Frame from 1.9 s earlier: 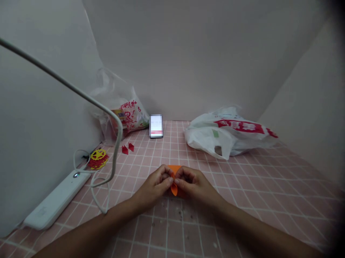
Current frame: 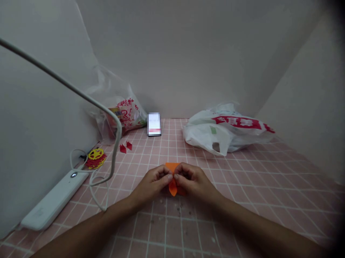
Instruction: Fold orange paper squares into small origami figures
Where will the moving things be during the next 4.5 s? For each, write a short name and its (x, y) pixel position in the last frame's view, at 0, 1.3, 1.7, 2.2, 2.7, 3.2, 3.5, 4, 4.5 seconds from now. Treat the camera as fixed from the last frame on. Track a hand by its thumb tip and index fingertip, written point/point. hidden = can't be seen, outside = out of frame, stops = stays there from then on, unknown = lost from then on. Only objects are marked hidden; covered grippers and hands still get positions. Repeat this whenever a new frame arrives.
left hand: (175, 176)/(171, 180) (174, 176)/(171, 180) (175, 179)/(171, 183) (175, 179)/(174, 182) (173, 185)/(174, 183) (174, 179)/(174, 183) (173, 174)/(170, 176) (173, 174)/(169, 176) (174, 177)/(169, 178)
right hand: (173, 176)/(177, 180) (173, 176)/(177, 180) (173, 177)/(177, 183) (175, 176)/(179, 183) (176, 179)/(178, 187) (175, 176)/(179, 183) (172, 173)/(177, 177) (172, 177)/(177, 178) (173, 179)/(177, 181)

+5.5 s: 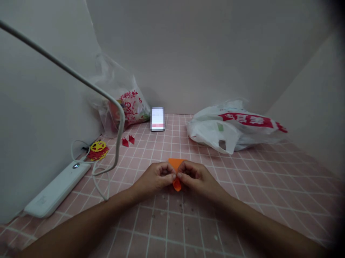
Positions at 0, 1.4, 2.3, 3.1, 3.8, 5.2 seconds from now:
folded orange origami paper: (177, 182) (173, 171) (174, 176) (174, 176) (174, 176) (179, 179)
left hand: (179, 177)/(174, 178) (175, 168)/(175, 168) (177, 172)/(175, 172) (175, 170)/(176, 171) (174, 170)/(175, 172) (179, 176)/(179, 180)
right hand: (177, 174)/(181, 179) (173, 177)/(180, 187) (175, 170)/(178, 174) stops

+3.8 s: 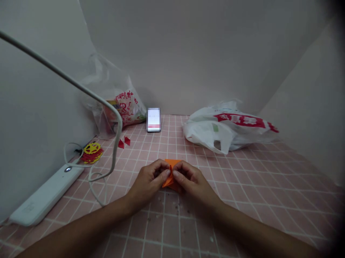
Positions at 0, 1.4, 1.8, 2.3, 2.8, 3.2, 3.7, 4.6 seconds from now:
left hand: (170, 171)/(171, 173) (174, 177)/(174, 182) (172, 172)/(172, 175) (171, 172)/(171, 174) (171, 173)/(171, 175) (171, 173)/(171, 176) (169, 171)/(172, 176) (171, 174)/(172, 179)

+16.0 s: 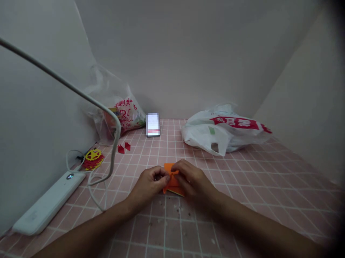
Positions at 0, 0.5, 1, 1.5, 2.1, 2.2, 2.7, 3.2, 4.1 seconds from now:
folded orange origami paper: (169, 179) (170, 184) (169, 185) (169, 185) (171, 187) stops
right hand: (177, 174)/(172, 176) (175, 178)/(175, 179) (172, 176)/(174, 177) (172, 178)/(174, 178) (172, 177)/(174, 178) (172, 177)/(174, 179) (172, 176)/(174, 180) (173, 175)/(176, 182) (172, 182)/(174, 184)

